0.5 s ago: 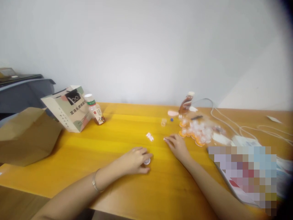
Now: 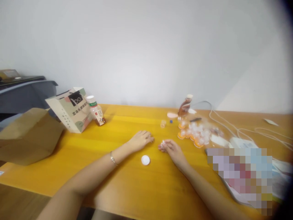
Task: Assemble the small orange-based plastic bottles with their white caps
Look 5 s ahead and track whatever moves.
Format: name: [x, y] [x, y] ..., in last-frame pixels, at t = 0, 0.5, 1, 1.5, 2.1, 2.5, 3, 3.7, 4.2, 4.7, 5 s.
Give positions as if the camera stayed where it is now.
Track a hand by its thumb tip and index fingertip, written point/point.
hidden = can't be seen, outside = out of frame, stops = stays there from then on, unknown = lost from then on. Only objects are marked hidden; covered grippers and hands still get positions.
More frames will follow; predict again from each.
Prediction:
small white and red patterned piece: [163, 145] [161, 143] [156, 147] [156, 147] [155, 149] [155, 148] [156, 146] stops
small white and red patterned piece: [150, 140] [149, 142] [153, 146] [154, 147] [154, 150] [154, 148] [155, 146] [158, 145] hidden hidden hidden
small white and red patterned piece: [148, 135] [148, 135] [148, 135] [148, 135] [148, 135] [148, 135] [148, 135] [152, 140] [156, 143] stops
left hand: [149, 140]/[153, 139] [149, 142]/[151, 142] [153, 146]/[156, 145] [154, 147]/[156, 146] [155, 149]/[154, 149] [153, 148]/[154, 149] [150, 140]/[151, 133] [146, 139]/[149, 138] [156, 144]/[159, 142] [155, 142]/[157, 141] [156, 143]/[156, 141]
right hand: [163, 143]/[162, 142] [162, 144]/[163, 143] [157, 148]/[155, 145] [157, 149]/[156, 146] [155, 151]/[156, 147] [157, 149]/[156, 150] [158, 148]/[158, 144] stops

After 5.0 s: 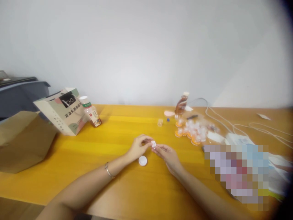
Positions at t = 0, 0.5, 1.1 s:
small white and red patterned piece: [153, 144] [152, 145] [142, 156]
small white and red patterned piece: [153, 144] [151, 144] [142, 156]
left hand: [153, 143]/[153, 140] [152, 143]/[152, 143] [143, 157]/[145, 156]
right hand: [156, 146]/[155, 146] [153, 148]/[153, 147] [144, 165]/[143, 157]

